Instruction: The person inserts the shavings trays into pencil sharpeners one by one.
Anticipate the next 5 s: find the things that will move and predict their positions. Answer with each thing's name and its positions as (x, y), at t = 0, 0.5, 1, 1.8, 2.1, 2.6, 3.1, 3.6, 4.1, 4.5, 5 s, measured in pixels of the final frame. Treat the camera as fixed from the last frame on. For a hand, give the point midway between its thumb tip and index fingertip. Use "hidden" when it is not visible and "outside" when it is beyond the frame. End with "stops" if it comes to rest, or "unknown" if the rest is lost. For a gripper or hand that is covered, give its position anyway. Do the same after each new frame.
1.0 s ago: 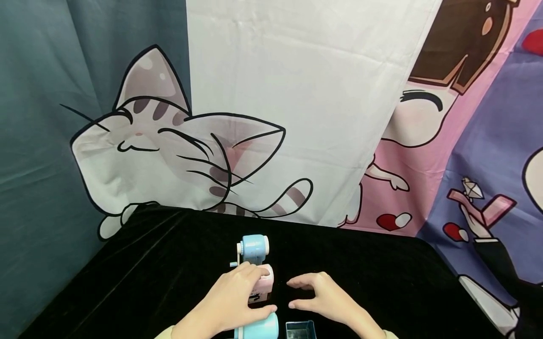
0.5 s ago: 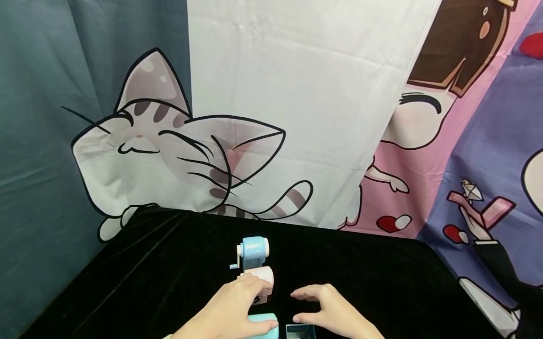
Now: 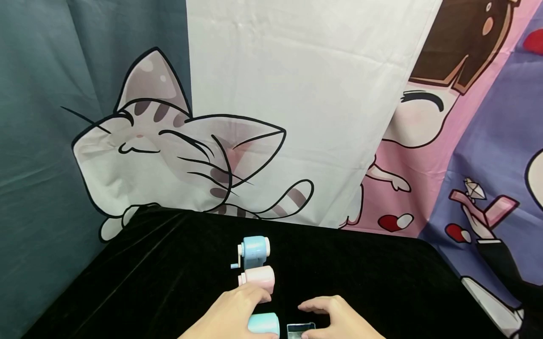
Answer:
translucent teal shavings tray: (299, 331) (299, 331) (299, 331) (302, 337) (302, 337) (302, 338) (300, 338) (293, 337) (290, 336) stops
left hand: (272, 320) (266, 335) stops
right hand: (301, 323) (306, 336) outside outside outside outside outside outside outside (284, 338) outside

